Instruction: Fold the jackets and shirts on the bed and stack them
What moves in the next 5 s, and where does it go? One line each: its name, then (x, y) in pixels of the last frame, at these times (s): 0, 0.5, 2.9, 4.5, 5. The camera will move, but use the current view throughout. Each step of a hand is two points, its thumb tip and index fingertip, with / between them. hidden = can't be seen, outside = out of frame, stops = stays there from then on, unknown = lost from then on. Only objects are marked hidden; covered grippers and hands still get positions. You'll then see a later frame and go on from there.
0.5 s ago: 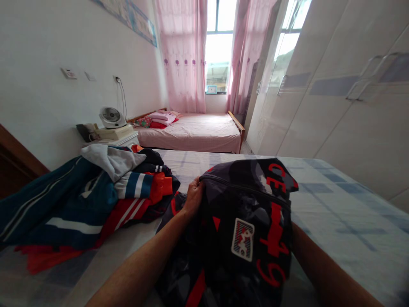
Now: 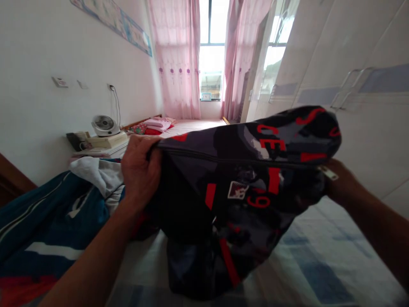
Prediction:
black and grey hooded jacket with red print: (236, 192) (243, 228) (249, 220) (247, 212) (255, 142)
left hand: (163, 147)/(166, 141) (178, 212)/(176, 204) unknown

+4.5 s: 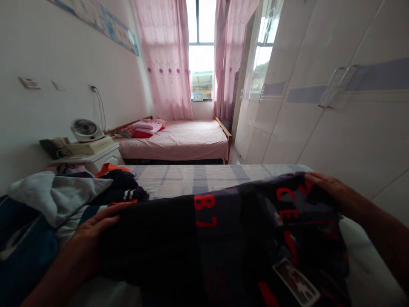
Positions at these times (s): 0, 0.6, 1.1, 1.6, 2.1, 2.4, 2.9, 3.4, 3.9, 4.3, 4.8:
black and grey hooded jacket with red print: (230, 239) (235, 157) (229, 215) (228, 224) (229, 231) (226, 235) (225, 234) (228, 233) (237, 227) stops
left hand: (129, 221)/(131, 207) (148, 120)/(148, 112) (159, 221)/(162, 210) (148, 242)/(152, 227) unknown
right hand: (301, 184)/(296, 181) (345, 110)/(342, 112) (310, 215)/(303, 215) (320, 240)/(314, 238) (325, 249)/(320, 248) (320, 252)/(315, 251) (284, 232)/(285, 239) (277, 233)/(278, 242) (278, 231)/(280, 242) (279, 232)/(275, 237) (277, 233)/(273, 236)

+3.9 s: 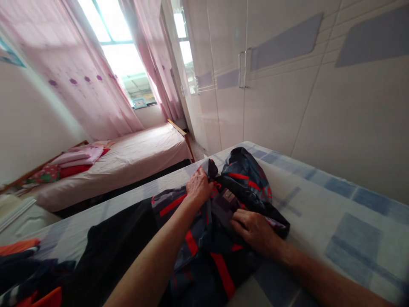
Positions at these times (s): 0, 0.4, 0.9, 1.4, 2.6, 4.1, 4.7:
black and grey hooded jacket with red print: (195, 239) (192, 243) (192, 244) (190, 249) (185, 262) (176, 241) (187, 241)
left hand: (213, 183)/(205, 174) (158, 212)/(162, 207) outside/(155, 285) (100, 295)/(106, 273) outside (179, 252)/(163, 223) (181, 256)/(187, 253)
right hand: (232, 221)/(237, 230) (233, 221)/(232, 227) (232, 222)/(231, 226) (240, 227)/(233, 210) (250, 238)/(243, 242) (189, 213)/(196, 216) (194, 212)/(204, 215)

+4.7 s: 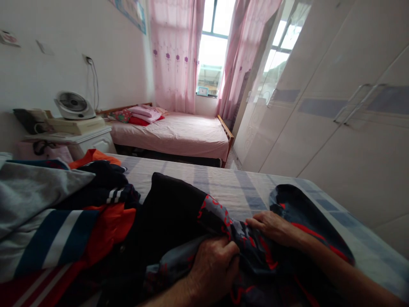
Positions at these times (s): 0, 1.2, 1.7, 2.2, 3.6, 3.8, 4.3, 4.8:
black and grey hooded jacket with red print: (236, 246) (236, 248) (239, 244) (238, 253) (240, 257) (242, 259) (236, 248) (232, 241)
left hand: (233, 257)/(238, 258) (245, 275)/(256, 277) (230, 258)/(240, 250) (228, 250)/(229, 240) (202, 230)/(202, 212) (201, 257)/(209, 234) (192, 284)/(207, 259) unknown

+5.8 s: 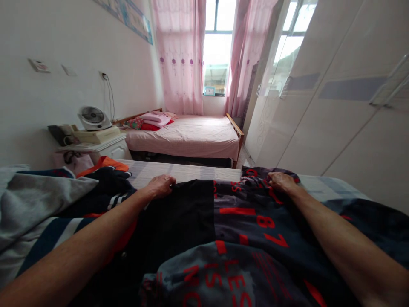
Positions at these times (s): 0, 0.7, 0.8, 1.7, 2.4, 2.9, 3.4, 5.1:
black and grey hooded jacket with red print: (236, 243) (248, 278) (248, 284) (250, 267) outside outside outside (236, 271)
left hand: (170, 189)/(174, 187) (142, 245)/(161, 241) (138, 239)/(157, 234) (199, 277)/(201, 239) outside/(276, 287) outside unknown
right hand: (272, 181)/(269, 180) (333, 231)/(328, 227) (345, 237)/(339, 230) (324, 220)/(327, 222) outside unknown

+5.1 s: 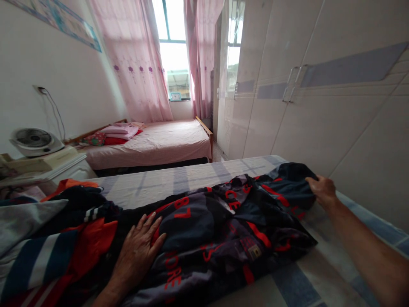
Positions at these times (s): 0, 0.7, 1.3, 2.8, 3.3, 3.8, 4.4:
black and grey hooded jacket with red print: (208, 235) (202, 237) (209, 239) (115, 297) (145, 269) (169, 218) (198, 216)
left hand: (163, 235)/(162, 218) (162, 235)/(161, 219) (162, 234)/(162, 218) (41, 288)/(89, 257) (93, 282)/(98, 265) (129, 204)/(140, 182) (163, 250)/(164, 222)
right hand: (305, 174)/(302, 174) (263, 199)/(259, 184) (270, 195)/(272, 204) (45, 294)/(49, 279) unknown

